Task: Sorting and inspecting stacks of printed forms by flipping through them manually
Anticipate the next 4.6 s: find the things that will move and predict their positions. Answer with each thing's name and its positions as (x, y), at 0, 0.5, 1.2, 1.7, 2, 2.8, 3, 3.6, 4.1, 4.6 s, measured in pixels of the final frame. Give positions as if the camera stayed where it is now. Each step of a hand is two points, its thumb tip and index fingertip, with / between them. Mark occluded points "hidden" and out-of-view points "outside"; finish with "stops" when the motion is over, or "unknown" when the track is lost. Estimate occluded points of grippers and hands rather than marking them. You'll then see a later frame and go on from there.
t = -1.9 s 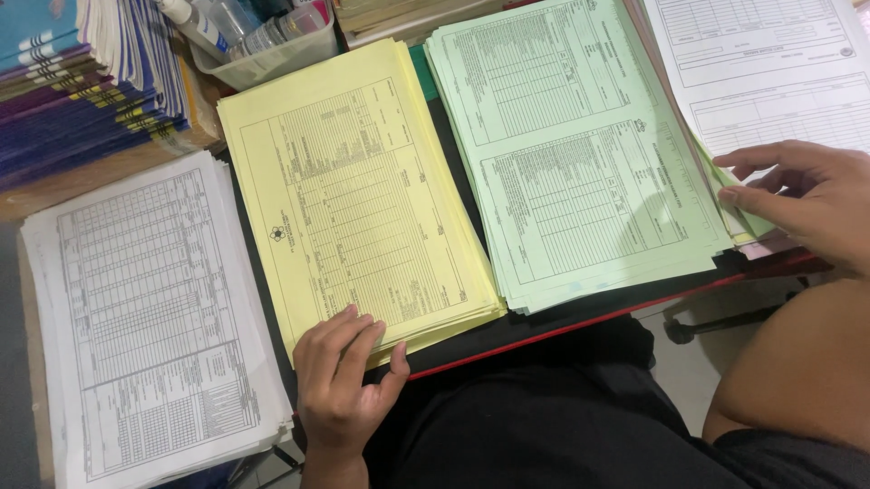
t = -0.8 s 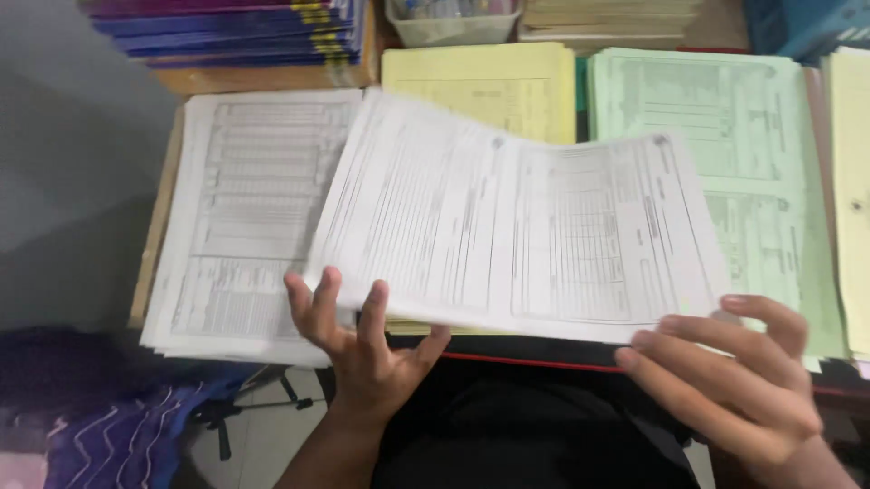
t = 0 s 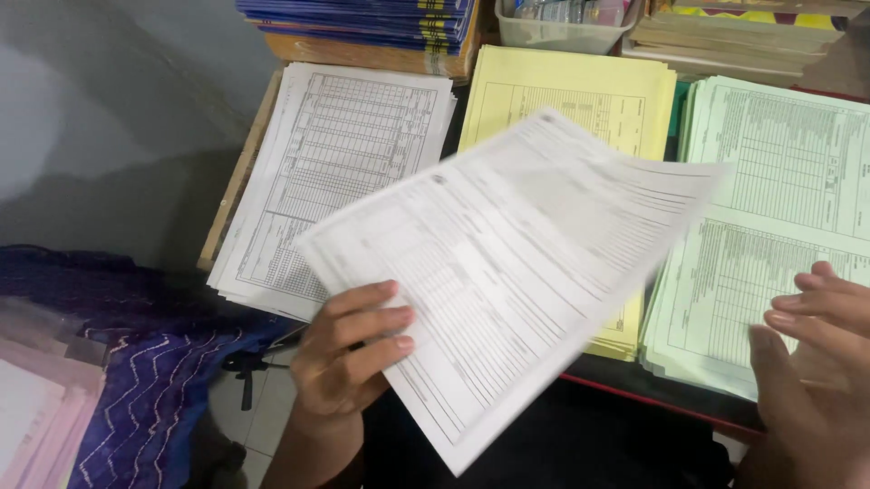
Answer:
white form with two small tables: (503, 265) (321, 199) (345, 190) (340, 183) stops
yellow form with dark stain: outside outside outside outside outside outside outside outside outside (592, 226)
left hand: (413, 372)/(402, 343) (286, 285)/(304, 278) (334, 312)/(335, 274) (318, 283)/(315, 264) (461, 333)/(458, 308) (530, 334)/(532, 333) (531, 333)/(533, 332) (532, 331)/(534, 332) (539, 328)/(529, 328) (528, 327)/(535, 304)
right hand: (757, 327)/(781, 319) (674, 353)/(673, 348) (680, 367)/(675, 348) outside outside outside outside outside outside (557, 338)/(551, 321)

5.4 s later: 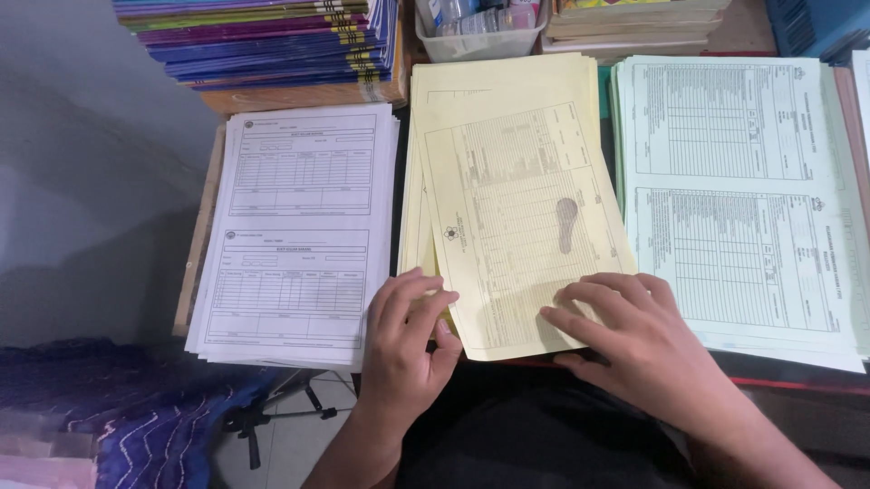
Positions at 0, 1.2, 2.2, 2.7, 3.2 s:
yellow form with dark stain: (523, 231) (506, 200) stops
green form with two tables: (863, 109) (863, 109) outside (774, 219) (779, 229)
left hand: (438, 321)/(452, 298) (483, 305)/(448, 266) stops
right hand: (558, 358)/(547, 315) (627, 288)/(626, 263) outside outside outside

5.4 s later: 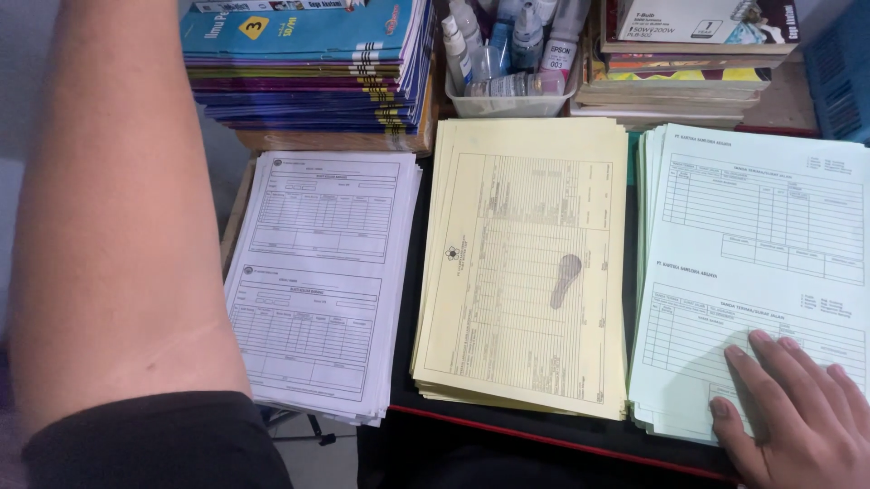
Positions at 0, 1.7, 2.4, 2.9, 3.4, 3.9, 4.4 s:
right hand: (721, 394)/(734, 354) (751, 409)/(736, 399) (729, 409)/(730, 418) (741, 434)/(746, 465) (749, 427)/(746, 445) (756, 426)/(747, 443) (781, 449)/(766, 466)

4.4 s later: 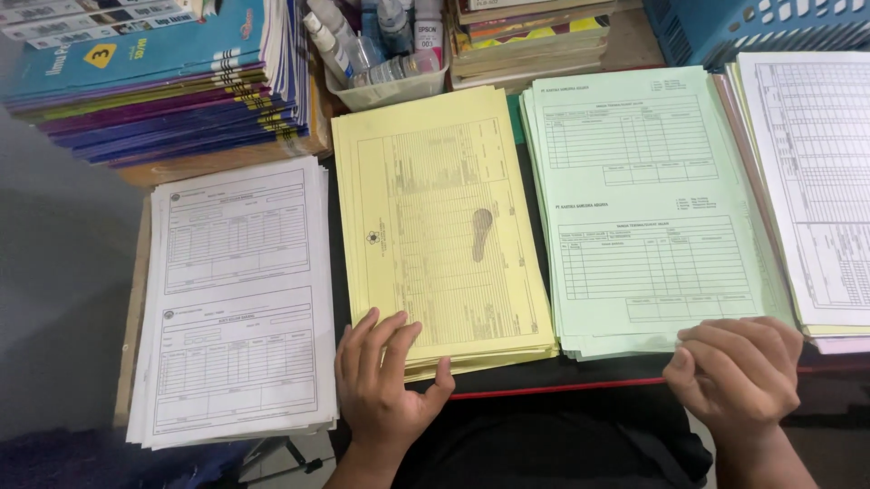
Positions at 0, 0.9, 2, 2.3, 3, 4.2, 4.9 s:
white form with dense grid: (822, 183) (822, 183) (861, 162) (853, 165) (855, 169) (863, 165) (724, 199)
right hand: (686, 339)/(682, 358) (791, 268)/(831, 249) (812, 276)/(838, 267) (843, 292)/(832, 265) (821, 282)/(852, 269) (795, 280)/(807, 247) (696, 297)/(699, 296)

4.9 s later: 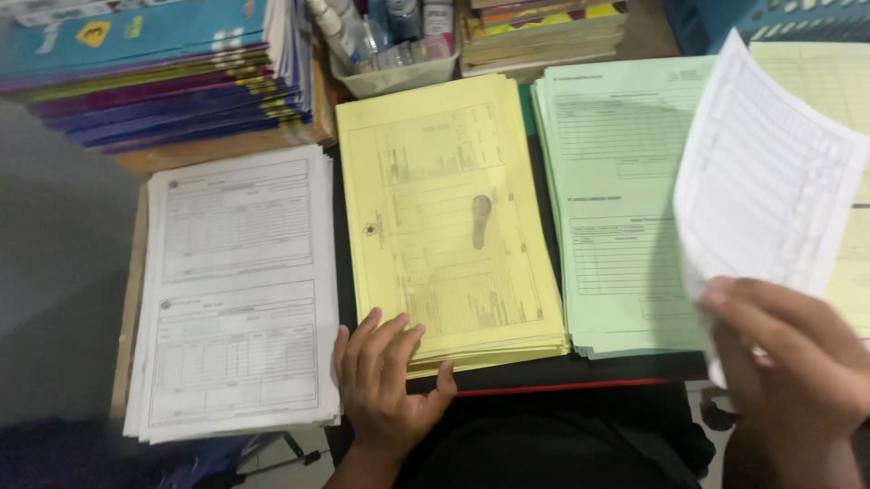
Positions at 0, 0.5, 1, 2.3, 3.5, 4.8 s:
white form with dense grid: (768, 190) (428, 260) (316, 291) (255, 295) (236, 294) (236, 294)
yellow form with black bar: (836, 109) hidden hidden hidden (854, 182) (801, 164)
left hand: (447, 360)/(420, 334) (454, 412)/(408, 359) (238, 417)/(215, 404) (156, 415)/(143, 412) (455, 370)/(451, 366) (453, 362)/(447, 359)
right hand: (719, 295)/(724, 294) (460, 461)/(426, 386) (523, 408)/(502, 354) (587, 345)/(567, 311) (835, 277)/(828, 277) (782, 287)/(760, 256)

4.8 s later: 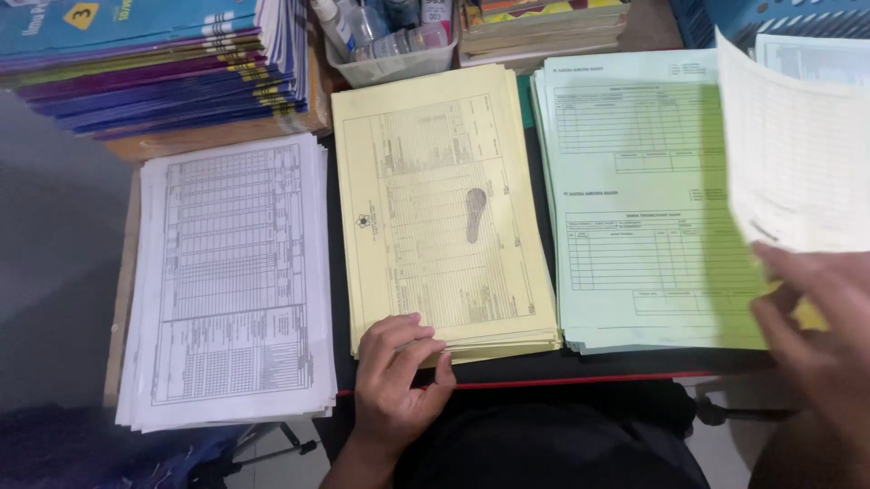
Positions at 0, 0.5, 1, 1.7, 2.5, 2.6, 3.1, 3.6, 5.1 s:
yellow form with black bar: (802, 156) (510, 241) (568, 275) (426, 254) (447, 223) (446, 220) (440, 214) stops
green form with dense print: (822, 57) (822, 57) (822, 57) (822, 57) (822, 57) (822, 57) (822, 57) (822, 57) (780, 193)
left hand: (446, 350)/(440, 347) (422, 341)/(364, 356) (384, 372)/(359, 363) (442, 379)/(447, 356) (379, 335)/(399, 320) (372, 335)/(396, 316) (375, 350)/(386, 305) (471, 358)/(453, 331) (470, 350)/(455, 326)
right hand: (779, 281)/(757, 249) (656, 314)/(628, 304) (734, 292)/(717, 296) (523, 385)/(497, 364) (549, 349)/(527, 334) (549, 347)/(526, 333) (526, 344)/(513, 331) (655, 269)/(660, 239) (687, 268)/(696, 263)

